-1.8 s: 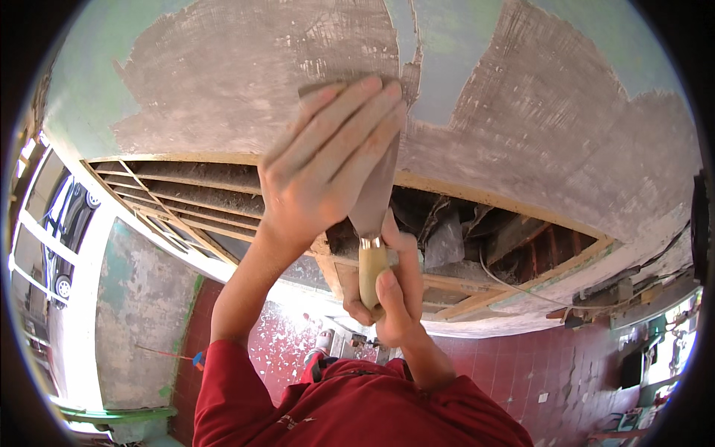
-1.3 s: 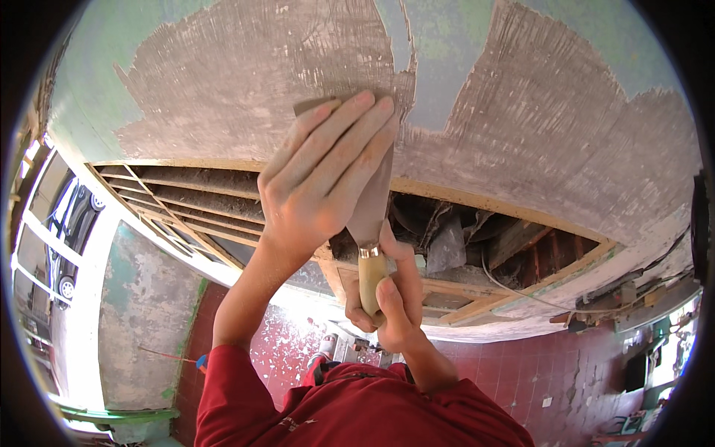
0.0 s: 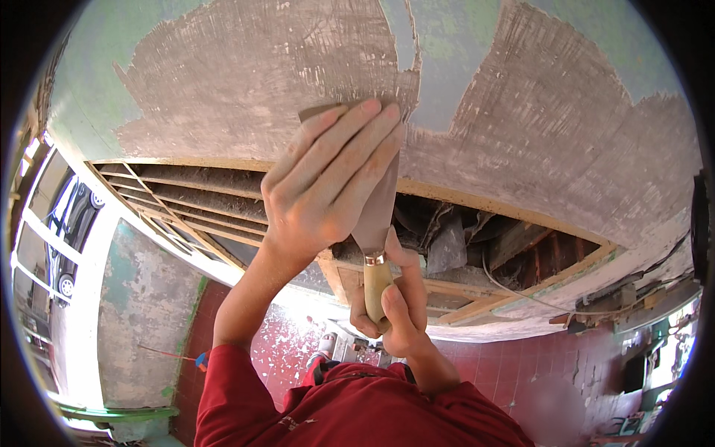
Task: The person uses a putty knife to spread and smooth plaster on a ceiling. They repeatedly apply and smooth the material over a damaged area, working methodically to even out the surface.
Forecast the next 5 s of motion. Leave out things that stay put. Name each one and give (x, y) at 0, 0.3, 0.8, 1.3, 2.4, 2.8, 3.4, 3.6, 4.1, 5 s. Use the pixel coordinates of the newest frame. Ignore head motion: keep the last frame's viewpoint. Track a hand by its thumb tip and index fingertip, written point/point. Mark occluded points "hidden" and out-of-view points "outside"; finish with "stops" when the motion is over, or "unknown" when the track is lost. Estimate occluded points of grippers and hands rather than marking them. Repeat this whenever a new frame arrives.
putty knife with wooden handle: (365, 202) (369, 196) (370, 165) (377, 167) (382, 189) (386, 191) (383, 179) (387, 174) (378, 177) (376, 175)
left hand: (371, 153)/(389, 130) (378, 139)/(395, 116) (382, 112)/(404, 85) (388, 113)/(411, 81) (387, 138)/(405, 109) (391, 137)/(410, 102) (383, 135)/(404, 101) (326, 184)/(320, 153) (386, 140)/(362, 98) (373, 131)/(354, 98)
right hand: (390, 287)/(382, 227) (392, 288)/(384, 226) (399, 268)/(387, 200) (406, 264)/(393, 197) (409, 279)/(396, 214) (412, 279)/(399, 212) (421, 268)/(400, 205) (427, 265)/(406, 205) (409, 266)/(408, 198) (405, 273)/(396, 215)

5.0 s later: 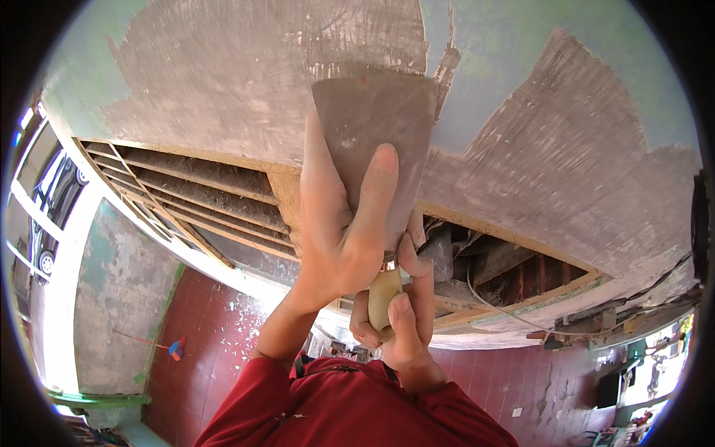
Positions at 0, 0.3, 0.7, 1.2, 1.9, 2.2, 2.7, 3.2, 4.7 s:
putty knife with wooden handle: (380, 190) (374, 196) (370, 188) (362, 189) (360, 190) (361, 186) (364, 197) (363, 165) (371, 161)
left hand: (386, 144)/(366, 102) (378, 148)/(356, 103) (374, 130)/(362, 91) (370, 134)/(370, 103) (370, 136)/(370, 102) (367, 127)/(365, 99) (372, 129)/(369, 98) (369, 95)/(362, 73) (372, 86)/(365, 61)
right hand: (398, 294)/(393, 231) (388, 296)/(385, 235) (385, 291)/(383, 220) (351, 302)/(376, 224) (341, 297)/(366, 227) (341, 291)/(366, 218) (350, 293)/(375, 219) (355, 277)/(380, 189) (368, 269)/(390, 181)

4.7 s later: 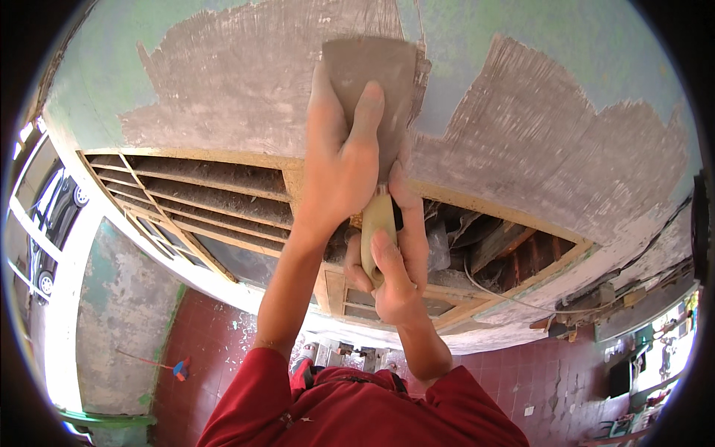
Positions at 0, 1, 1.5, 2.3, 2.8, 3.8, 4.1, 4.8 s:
putty knife with wooden handle: (377, 145) (379, 125) (369, 133) (368, 132) (371, 96) (379, 111) (383, 121) (383, 112)
left hand: (376, 90)/(368, 74) (376, 67)/(373, 55) (362, 76)/(351, 62) (363, 61)/(359, 47) (370, 27)/(373, 22) (369, 53)/(366, 46) (377, 60)/(371, 51) (374, 44)/(372, 34)
right hand: (379, 230)/(391, 163) (390, 212)/(392, 144) (378, 216)/(385, 152) (379, 218)/(382, 155) (385, 180)/(385, 111) (393, 194)/(392, 130) (398, 204)/(396, 138) (399, 190)/(399, 126)

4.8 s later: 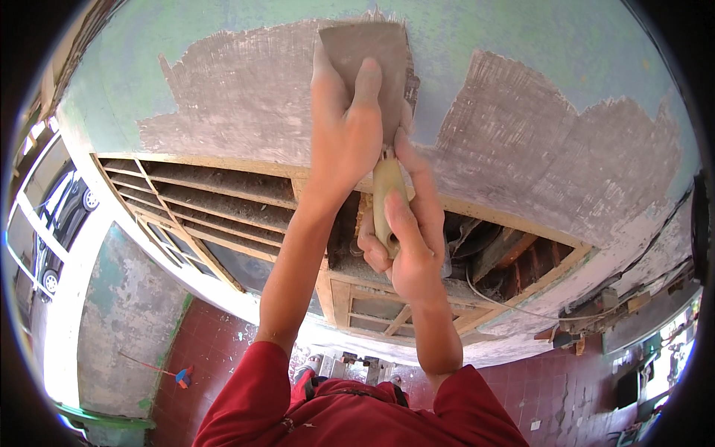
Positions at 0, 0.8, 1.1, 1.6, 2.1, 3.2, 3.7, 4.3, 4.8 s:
putty knife with wooden handle: (379, 125) (378, 135) (379, 120) (364, 135) (366, 109) (366, 135) (345, 247) (388, 309) (369, 303)
left hand: (370, 66)/(369, 56) (369, 80)/(363, 68) (371, 67)/(366, 56) (358, 68)/(353, 57) (358, 55)/(353, 49) (359, 65)/(352, 53) (331, 215)/(331, 192) (383, 292)/(386, 287) (360, 277)/(365, 270)
right hand: (392, 193)/(394, 138) (395, 202)/(393, 146) (392, 191)/(393, 135) (380, 191)/(380, 139) (383, 176)/(382, 120) (383, 193)/(383, 138) (352, 306)/(359, 258) (388, 349)/(406, 309) (381, 329)/(364, 320)

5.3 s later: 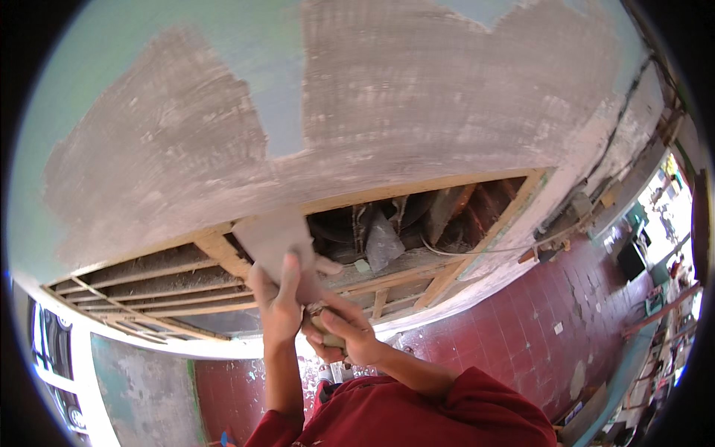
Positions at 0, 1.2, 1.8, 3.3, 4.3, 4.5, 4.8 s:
putty knife with wooden handle: (298, 280) (302, 245) (299, 242) (293, 237) (291, 251) (290, 239) (294, 241)
left hand: (289, 254)/(293, 244) (298, 206)/(260, 182) (293, 202)/(260, 178) (292, 194)/(268, 172) (279, 209)/(249, 186) (284, 200)/(260, 176) (285, 199)/(256, 176)
right hand: (326, 311)/(297, 292) (330, 297)/(299, 262) (325, 297)/(294, 257) (325, 286)/(292, 251) (319, 331)/(318, 256) (316, 325)/(315, 249) (317, 328)/(319, 254)

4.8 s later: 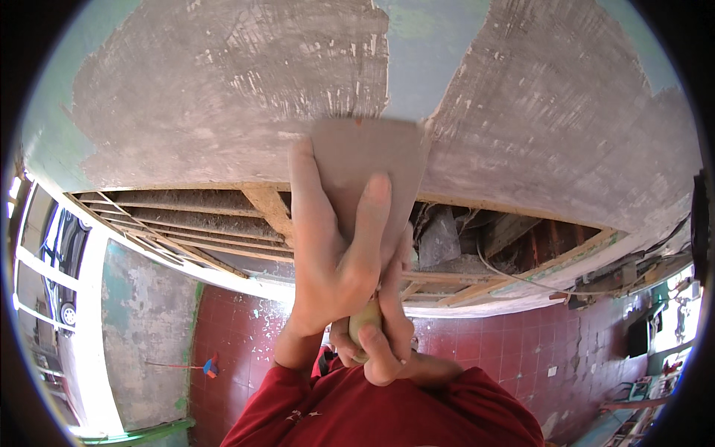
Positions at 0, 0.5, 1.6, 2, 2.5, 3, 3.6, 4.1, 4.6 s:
putty knife with wooden handle: (366, 226) (368, 222) (377, 228) (385, 219) (369, 221) (368, 223) (362, 225) (364, 227) (369, 216)
left hand: (378, 179)/(342, 137) (382, 170)/(336, 128) (395, 155)/(362, 114) (307, 233)/(284, 192) (388, 250)/(392, 248) (353, 265)/(359, 258) (347, 272)/(354, 260) (352, 265)/(359, 257) (368, 240)/(376, 227)
right hand: (358, 323)/(383, 241) (362, 317)/(379, 241) (378, 317)/(384, 238) (387, 313)/(404, 231) (365, 311)/(349, 259) (370, 318)/(340, 269) (365, 319)/(336, 266) (367, 316)/(336, 275) (371, 307)/(351, 242)

